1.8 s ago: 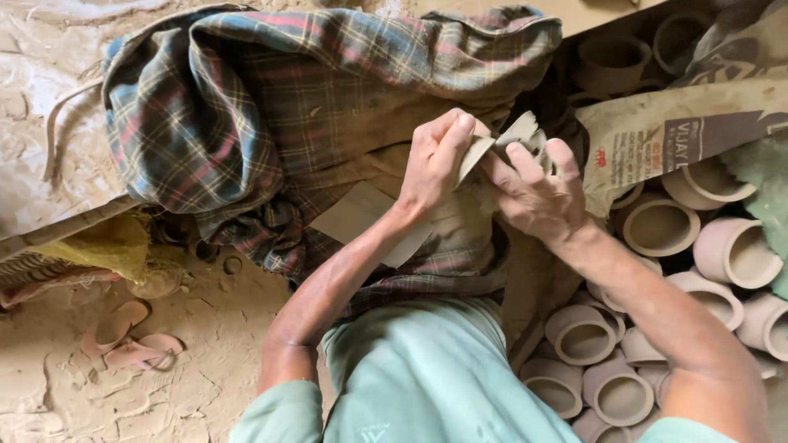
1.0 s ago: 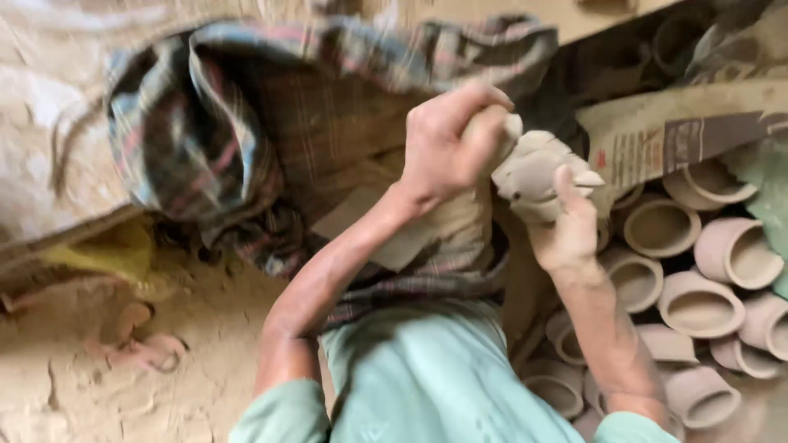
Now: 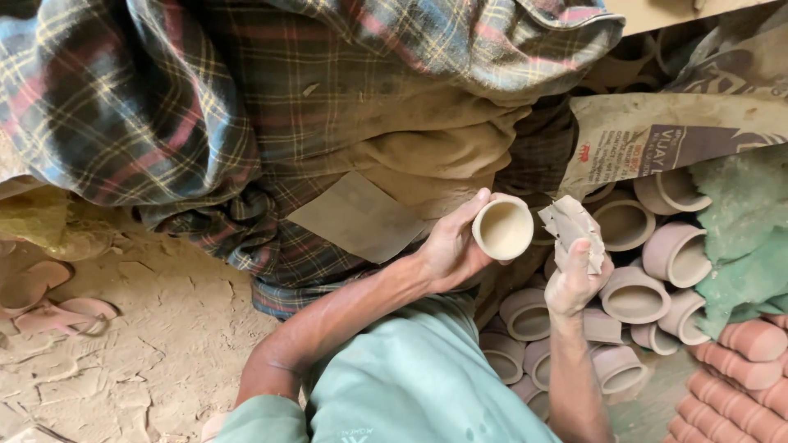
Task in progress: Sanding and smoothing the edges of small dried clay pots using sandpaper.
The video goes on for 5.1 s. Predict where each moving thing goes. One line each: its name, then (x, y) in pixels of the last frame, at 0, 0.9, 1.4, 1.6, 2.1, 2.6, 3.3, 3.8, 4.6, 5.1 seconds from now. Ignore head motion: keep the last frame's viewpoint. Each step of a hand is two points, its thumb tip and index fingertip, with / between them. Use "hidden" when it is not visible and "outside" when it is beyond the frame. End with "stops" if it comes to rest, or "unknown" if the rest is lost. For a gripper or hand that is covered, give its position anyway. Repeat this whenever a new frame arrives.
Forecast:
worn piece of sandpaper: (574, 231) hidden hidden hidden (546, 152) (558, 162) (560, 158) (548, 174) (525, 166) (533, 175)
small clay pot: (504, 228) outside outside outside outside outside outside outside outside hidden
left hand: (484, 186)/(521, 207) outside outside outside unknown

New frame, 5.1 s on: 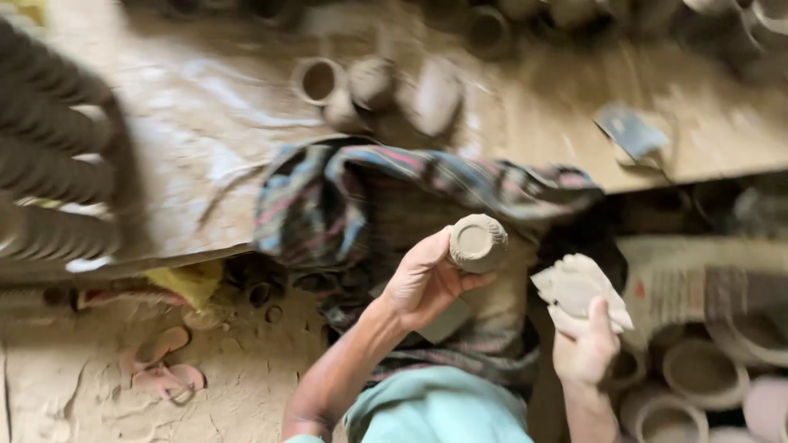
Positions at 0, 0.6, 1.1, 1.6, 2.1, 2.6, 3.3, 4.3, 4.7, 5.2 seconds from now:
worn piece of sandpaper: (579, 292) (578, 311) (560, 276) (549, 273) (548, 278) (547, 270) (546, 253) (542, 262) (547, 258) (535, 256)
small ribbed clay pot: (478, 242) (521, 276) (530, 274) (495, 216) (510, 256) (518, 240) (523, 267) (528, 287) (527, 261) (526, 278)
left hand: (442, 235)/(476, 227) (495, 265)/(524, 261) (520, 300)/(535, 285) (487, 237)/(495, 222) (500, 277)/(511, 266) (514, 291)/(530, 274) (517, 286)/(526, 274) (520, 306)/(530, 283) (520, 293)/(535, 273) (520, 292)/(534, 274)
right hand: (606, 300)/(586, 270) (597, 320)/(582, 286) (578, 285)/(545, 253) (570, 274)/(542, 246) (561, 280)/(542, 252) (561, 271)/(531, 247) (563, 264)/(527, 243) (572, 280)/(542, 252) (565, 272)/(532, 252) (564, 267)/(534, 247)

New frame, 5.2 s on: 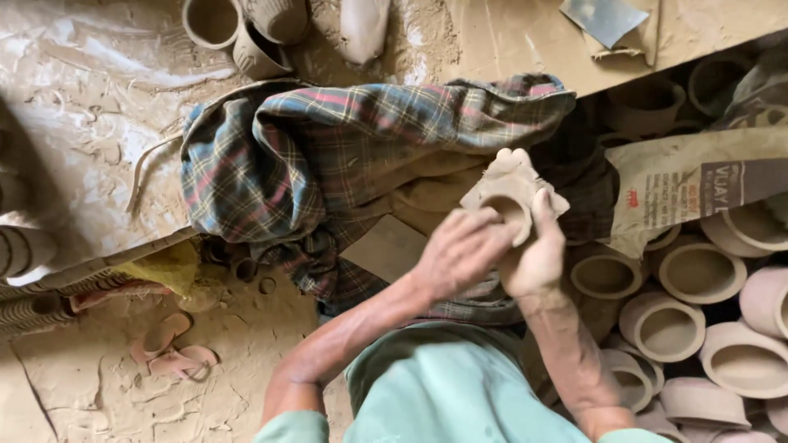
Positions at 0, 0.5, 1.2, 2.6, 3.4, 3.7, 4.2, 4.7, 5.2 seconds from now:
worn piece of sandpaper: (513, 185) (535, 183) (497, 214) (513, 178) (524, 182) (518, 176) (510, 184) (523, 166) (515, 171)
small ribbed clay pot: (504, 218) (499, 205) (481, 175) (484, 193) (491, 194) (488, 193) (479, 174) (490, 187) (480, 180)
left hand: (500, 233)/(512, 212) (481, 205)/(492, 210) (481, 194)/(487, 190) (484, 215)/(481, 218) (482, 222)/(491, 205) (494, 223)/(491, 214) (489, 200)/(483, 197) (474, 207)/(487, 191) (479, 212)/(487, 190)
right hand: (548, 192)/(511, 174) (560, 198)/(532, 172) (499, 217)/(505, 171) (518, 196)/(515, 141) (542, 190)/(510, 162) (530, 196)/(514, 150) (515, 198)/(509, 144) (550, 172)/(511, 148) (518, 184)/(501, 139)

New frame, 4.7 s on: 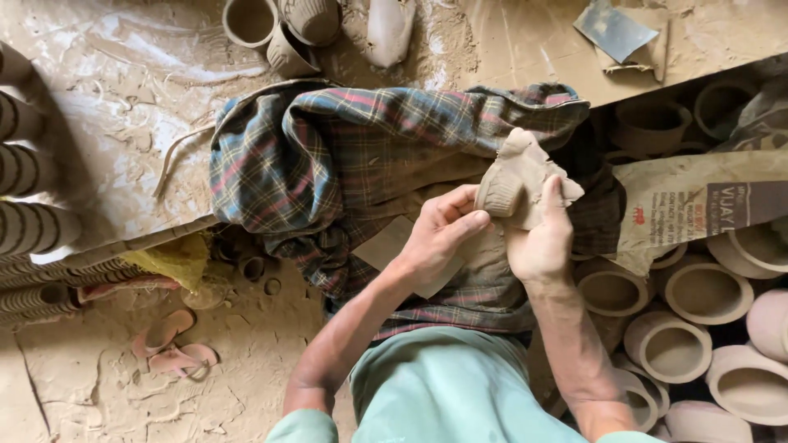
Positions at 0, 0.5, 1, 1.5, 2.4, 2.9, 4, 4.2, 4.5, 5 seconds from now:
small ribbed clay pot: (500, 192) (491, 184) (488, 172) (497, 199) (502, 197) (500, 187) (500, 184) (492, 185) (483, 178) (485, 167)
left hand: (484, 210)/(496, 196) (489, 215)/(497, 193) (493, 207)/(503, 190) (478, 204)/(495, 193) (507, 227)/(513, 210) (485, 207)/(500, 191) (507, 212)/(506, 195) (485, 196)/(492, 184) (481, 200)/(491, 186) (497, 211)/(501, 186)
right hand: (558, 180)/(521, 157) (528, 188)/(512, 146) (532, 196)/(513, 169) (554, 191)/(520, 167) (550, 183)/(524, 153) (555, 178)/(520, 146) (544, 179)/(537, 122) (559, 162)/(521, 122) (557, 171)/(523, 128) (522, 190)/(519, 132)

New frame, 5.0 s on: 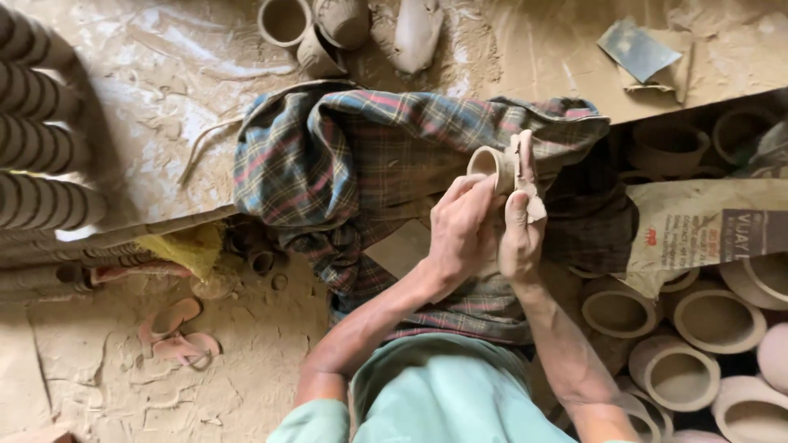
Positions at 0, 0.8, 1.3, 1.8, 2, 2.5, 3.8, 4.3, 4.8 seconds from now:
small ribbed clay pot: (490, 170) (488, 196) (490, 189) (481, 172) (490, 180) (489, 186) hidden hidden hidden
left hand: (500, 213)/(505, 189) (479, 204)/(492, 192) (495, 220)/(494, 213) (493, 212)/(498, 194) (495, 214)/(498, 204) (477, 216)/(486, 197) (420, 291)/(404, 271) (396, 325)/(374, 310) unknown
right hand: (525, 192)/(524, 138) (540, 171)/(505, 144) (531, 190)/(523, 133) (516, 192)/(518, 134) (524, 178)/(516, 123) (548, 172)/(505, 144) unknown

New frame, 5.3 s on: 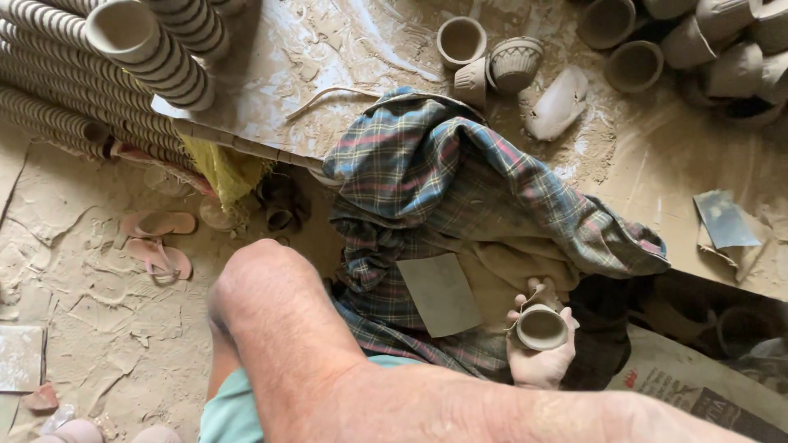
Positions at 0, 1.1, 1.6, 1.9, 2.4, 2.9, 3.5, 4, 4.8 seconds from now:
worn piece of sandpaper: (542, 298) (541, 298) (539, 300) (539, 297) (570, 318) (586, 317) (598, 294) (594, 298) (594, 306)
small ribbed clay pot: (540, 329) (536, 327) (534, 328) (533, 326) (550, 338) (543, 282) (575, 291) (573, 285) (556, 285)
right hand: (577, 342)/(555, 316) (571, 313)/(549, 285) (571, 316)/(550, 287) (566, 315)/(540, 289) (594, 327)/(570, 293) (621, 330)/(597, 286) (628, 317)/(601, 272) (623, 311)/(598, 269) (639, 325)/(613, 279)

